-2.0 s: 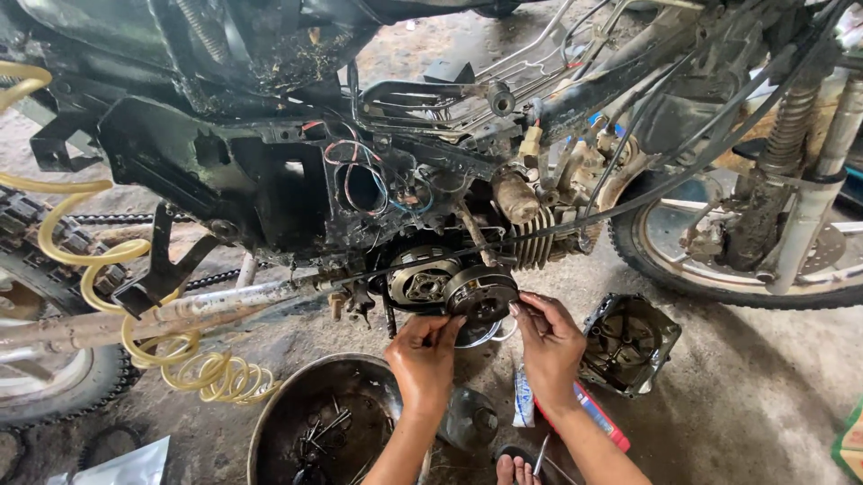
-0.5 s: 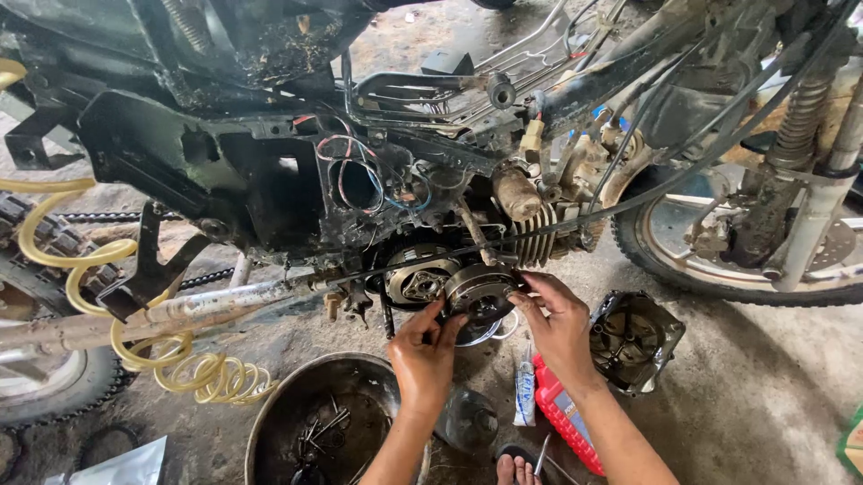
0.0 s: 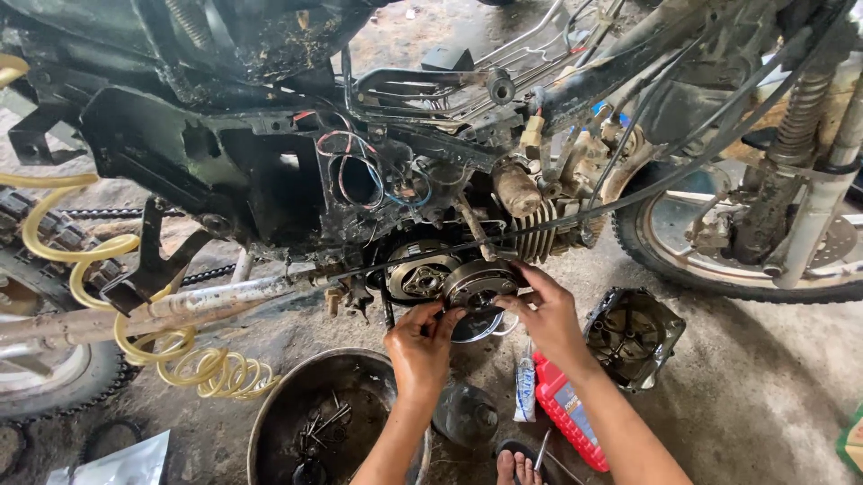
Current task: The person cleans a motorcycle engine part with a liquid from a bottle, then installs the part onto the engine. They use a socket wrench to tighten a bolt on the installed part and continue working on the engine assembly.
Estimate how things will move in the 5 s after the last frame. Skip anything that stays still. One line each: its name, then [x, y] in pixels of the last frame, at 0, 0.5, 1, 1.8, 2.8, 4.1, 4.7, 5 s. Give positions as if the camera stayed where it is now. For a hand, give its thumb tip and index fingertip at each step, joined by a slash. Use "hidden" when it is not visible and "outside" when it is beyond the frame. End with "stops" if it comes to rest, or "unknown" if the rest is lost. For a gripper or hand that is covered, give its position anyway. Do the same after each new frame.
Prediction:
small notched metal lock nut: hidden hidden hidden [400, 430] [406, 396] hidden hidden hidden
left hand: [458, 312]/[440, 306] [454, 310]/[442, 300] [456, 310]/[446, 316] [342, 386]/[417, 353] [399, 398]/[410, 386] [415, 293]/[414, 292] stops
right hand: [499, 302]/[504, 264] [507, 300]/[510, 279] [508, 302]/[512, 281] [482, 402]/[469, 382] [415, 409]/[416, 394] [450, 311]/[447, 296] [442, 300]/[441, 263] [429, 295]/[431, 244]

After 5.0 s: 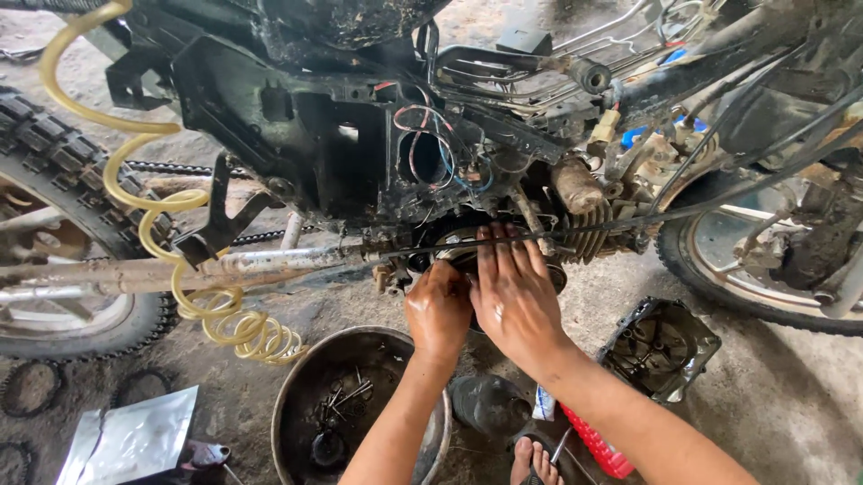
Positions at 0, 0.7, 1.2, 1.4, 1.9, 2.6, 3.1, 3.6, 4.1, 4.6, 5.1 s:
left hand: [463, 277]/[456, 278] [458, 271]/[443, 267] [465, 269]/[425, 233] [468, 270]/[427, 231] [472, 271]/[427, 228] [470, 270]/[427, 233] [471, 275]/[425, 232] [470, 273]/[424, 234] [469, 274]/[424, 247] [492, 323]/[456, 275] [491, 315]/[458, 270]
right hand: [480, 281]/[489, 230] [468, 269]/[476, 217] [506, 334]/[497, 326] [509, 312]/[503, 311] [485, 307]/[486, 303] [481, 295]/[484, 293] [482, 296]/[489, 291] [481, 299]/[486, 292] [484, 300]/[489, 294] [487, 310]/[489, 302] [486, 317]/[479, 306]

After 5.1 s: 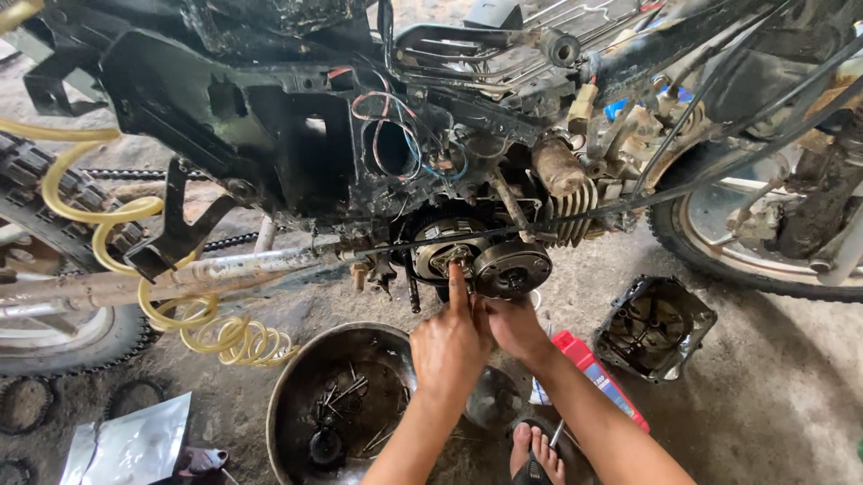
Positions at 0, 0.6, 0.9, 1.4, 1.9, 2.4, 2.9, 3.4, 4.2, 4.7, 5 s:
small notched metal lock nut: [457, 257] hidden hidden hidden hidden hidden hidden [430, 370] [449, 363] [463, 353] [482, 335]
left hand: [480, 305]/[444, 261] [455, 266]/[447, 270] [459, 263]/[443, 268] [448, 260]/[435, 272] [451, 266]/[440, 269] [442, 267]/[436, 269] [432, 284]/[416, 291] [368, 325]/[451, 297] [392, 317]/[469, 292] [399, 315]/[478, 296] [466, 341]/[476, 320]
right hand: [478, 306]/[470, 295] [573, 245]/[543, 239] [547, 241]/[525, 239] [530, 282]/[520, 244] [542, 270]/[527, 257] [528, 293]/[532, 250] [564, 263]/[567, 240] [455, 377]/[448, 350] [511, 342]/[498, 333] [464, 374]/[471, 339] [501, 338]/[483, 336]

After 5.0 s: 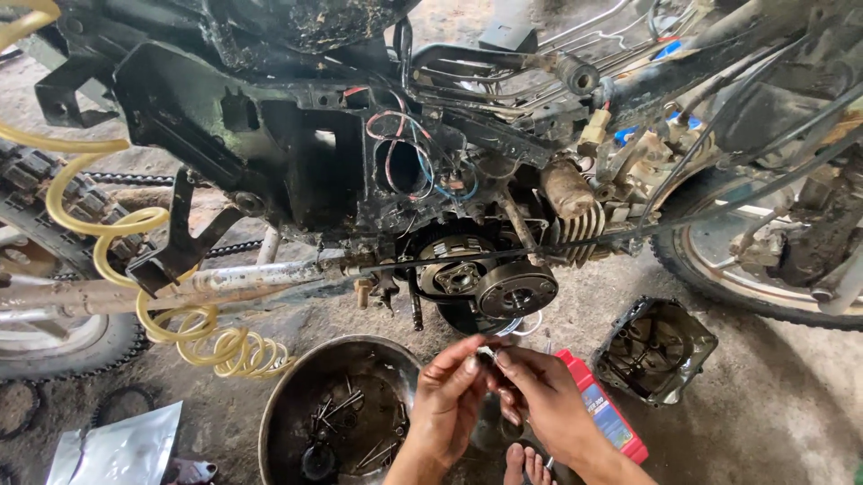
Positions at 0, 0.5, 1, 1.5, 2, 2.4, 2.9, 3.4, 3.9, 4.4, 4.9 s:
small notched metal lock nut: [485, 356] [493, 352] [533, 318] [516, 296] hidden hidden hidden hidden hidden [522, 328] [520, 301]
left hand: [469, 361]/[480, 340] [476, 356]/[480, 344] [516, 338]/[525, 324] [504, 306]/[492, 301] [506, 306]/[484, 298] [507, 303]/[482, 299] [501, 304]/[483, 302] [519, 358]/[520, 347] [520, 364]/[521, 349] [508, 333]/[510, 328] [487, 325]/[487, 326]
right hand: [505, 359]/[486, 356] [528, 347]/[507, 346] [556, 314]/[539, 327] [531, 296]/[541, 297] [532, 298]/[552, 299] [534, 294]/[558, 297] [534, 296]/[550, 301] [547, 349]/[524, 321] [548, 352]/[522, 319] [538, 328]/[548, 321] [518, 321]/[518, 312]

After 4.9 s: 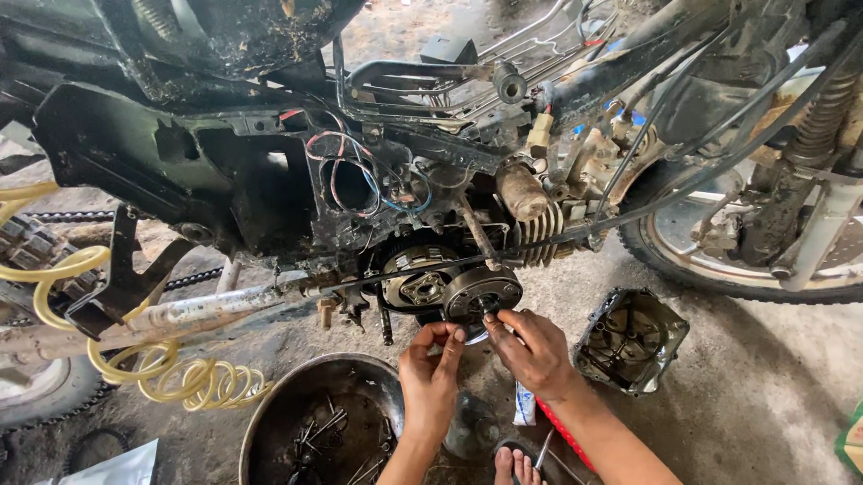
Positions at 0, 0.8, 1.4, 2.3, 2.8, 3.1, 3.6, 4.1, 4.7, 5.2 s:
left hand: [460, 333]/[461, 335] [459, 336]/[459, 337] [473, 332]/[470, 316] [465, 345]/[466, 326] [478, 317]/[467, 314] [479, 308]/[462, 317] [450, 338]/[449, 355] [367, 380]/[375, 407] outside outside
right hand: [490, 327]/[488, 318] [487, 317]/[493, 302] [502, 317]/[488, 299] [491, 311]/[499, 301] [491, 324]/[511, 303] [509, 309]/[529, 297] [541, 337]/[552, 326] [435, 413]/[433, 403] outside outside

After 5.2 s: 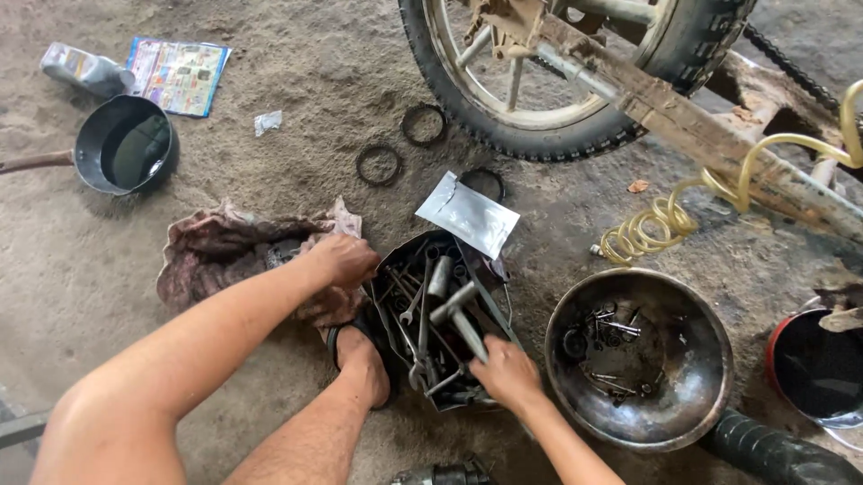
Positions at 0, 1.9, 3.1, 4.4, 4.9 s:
steel hammer with cylindrical head: [462, 321] outside hidden outside outside
long metal socket: [440, 276] hidden outside outside outside
left hand: [368, 277]/[362, 271] [579, 328]/[582, 336] outside outside outside
right hand: [477, 366]/[487, 353] outside unknown

